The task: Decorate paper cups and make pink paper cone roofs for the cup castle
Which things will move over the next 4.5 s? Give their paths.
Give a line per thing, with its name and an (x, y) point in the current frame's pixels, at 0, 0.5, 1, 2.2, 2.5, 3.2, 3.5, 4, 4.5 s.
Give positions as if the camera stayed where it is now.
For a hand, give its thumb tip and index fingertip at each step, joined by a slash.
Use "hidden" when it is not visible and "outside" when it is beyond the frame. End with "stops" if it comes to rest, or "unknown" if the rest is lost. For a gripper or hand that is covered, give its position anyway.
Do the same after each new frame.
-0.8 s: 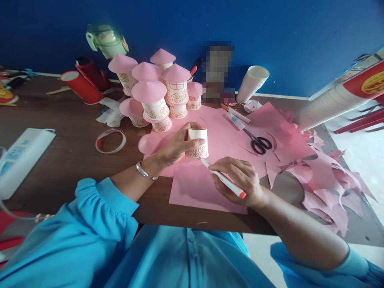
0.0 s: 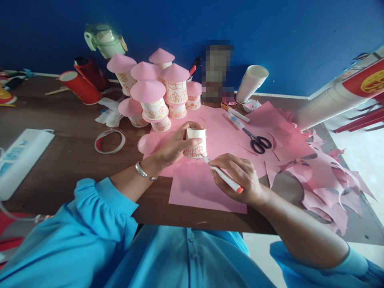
white marker with red end: (223, 174) (226, 177) (231, 173) (225, 174) stops

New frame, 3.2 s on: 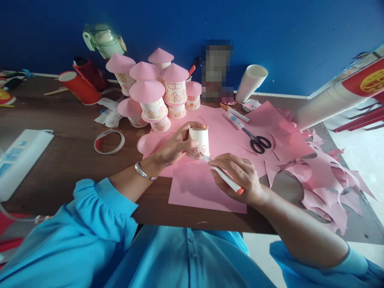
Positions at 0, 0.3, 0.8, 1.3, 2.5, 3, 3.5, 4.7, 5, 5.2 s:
white marker with red end: (224, 175) (222, 174) (224, 175) (225, 175) (225, 176) (224, 176) (222, 177) (220, 182) stops
right hand: (215, 168)/(208, 167) (214, 169)/(208, 166) (216, 169)/(209, 167) (217, 169)/(210, 168) (216, 168)/(209, 166) (215, 168)/(209, 166) (212, 169)/(207, 168) (212, 177)/(205, 175) stops

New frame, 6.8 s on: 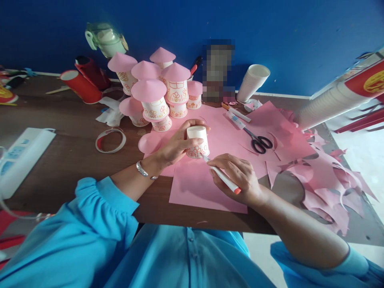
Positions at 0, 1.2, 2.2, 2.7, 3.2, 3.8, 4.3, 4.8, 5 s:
white paper cup with red flower drawings: (197, 142) (196, 142) (196, 142) (196, 142) (196, 142) (195, 138) (201, 152) (200, 143) (200, 140)
white marker with red end: (222, 175) (229, 172) (225, 171) (226, 172) (226, 172) (241, 158) (229, 149) (234, 147) (236, 173)
left hand: (204, 142)/(204, 125) (204, 141)/(203, 126) (203, 142)/(203, 127) (203, 142)/(203, 127) (203, 142)/(203, 128) (196, 134)/(201, 120) (199, 147)/(212, 130) unknown
right hand: (214, 169)/(207, 166) (219, 167)/(215, 165) (216, 166)/(210, 164) (218, 167)/(211, 165) (218, 168)/(211, 167) (229, 159)/(221, 153) (206, 167)/(214, 143) (218, 159)/(217, 144) (223, 170)/(217, 156)

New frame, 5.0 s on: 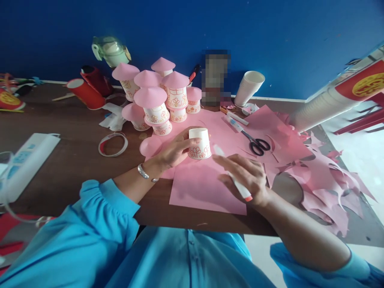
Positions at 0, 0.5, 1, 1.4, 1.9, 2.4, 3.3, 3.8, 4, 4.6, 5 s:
white marker with red end: (233, 174) (224, 178) (223, 176) (222, 176) (220, 179) (219, 180) (225, 175) (226, 175) (226, 175) (226, 175) (239, 166)
left hand: (202, 139)/(207, 135) (203, 142)/(206, 134) (204, 143)/(206, 135) (204, 143)/(205, 135) (205, 143)/(206, 135) (205, 144)/(206, 135) (204, 143)/(206, 135) (204, 144)/(206, 136) (203, 143)/(206, 135) (203, 143)/(205, 135) (195, 135)/(203, 128)
right hand: (220, 171)/(214, 158) (215, 171)/(212, 170) (215, 169)/(209, 167) (213, 170)/(209, 169) (212, 172)/(206, 171) (211, 175)/(207, 174) (216, 168)/(212, 168) (217, 167)/(213, 169) (218, 167)/(214, 170) (219, 167)/(213, 171) (226, 165)/(220, 159)

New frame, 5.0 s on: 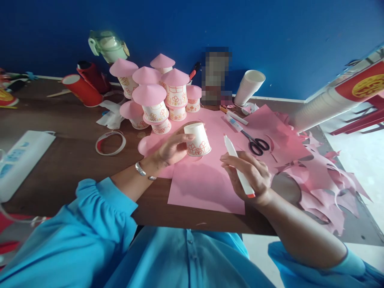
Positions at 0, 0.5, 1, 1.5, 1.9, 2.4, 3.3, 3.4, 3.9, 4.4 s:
white paper cup with red flower drawings: (197, 139) (195, 142) (198, 150) (207, 140) (199, 132) (200, 135) (202, 137) (202, 137) (203, 139) (202, 150)
white marker with red end: (239, 166) (230, 145) (225, 147) (236, 140) (243, 142) (247, 150) (245, 170) (244, 170) (241, 166) (229, 135)
left hand: (194, 134)/(203, 127) (191, 133)/(204, 130) (199, 142)/(212, 135) (208, 158)/(215, 135) (197, 146)/(210, 133) (201, 153)/(207, 136) (212, 153)/(205, 134) (212, 153)/(205, 134) (213, 156)/(206, 133) (214, 165)/(204, 124)
right hand: (226, 164)/(220, 159) (210, 162)/(221, 138) (209, 164)/(217, 142) (213, 157)/(229, 132) (224, 152)/(235, 133) (234, 154)/(235, 139) (229, 162)/(230, 157) (228, 161)/(229, 158) (229, 159)/(225, 153) (224, 151)/(225, 126)

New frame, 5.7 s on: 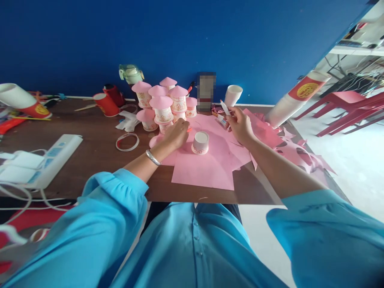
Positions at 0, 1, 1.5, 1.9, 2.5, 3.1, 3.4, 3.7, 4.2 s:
white marker with red end: (229, 114) (205, 131) (207, 133) (213, 131) stops
red marker cap: (188, 130) (191, 128) (195, 132) (202, 129) (202, 129) (202, 129) (202, 129) (202, 129) hidden
white marker with orange cap: (223, 117) (223, 117) (223, 117) (223, 113) (204, 113) (208, 134) (207, 133) (207, 133) (207, 126)
left hand: (186, 132)/(189, 130) (191, 129)/(191, 129) (195, 131)/(195, 133) (189, 129)/(195, 127) (191, 121)/(190, 111) (192, 134)/(193, 137) (193, 133)/(193, 136) (195, 133)/(194, 135) (198, 126)/(196, 128)
right hand: (225, 115)/(223, 110) (206, 131)/(202, 129) (204, 132)/(199, 133) (227, 120)/(223, 117) (218, 112)/(216, 113) (216, 108)/(212, 99) (216, 108)/(211, 96) (215, 107)/(212, 96) (211, 120)/(209, 123)

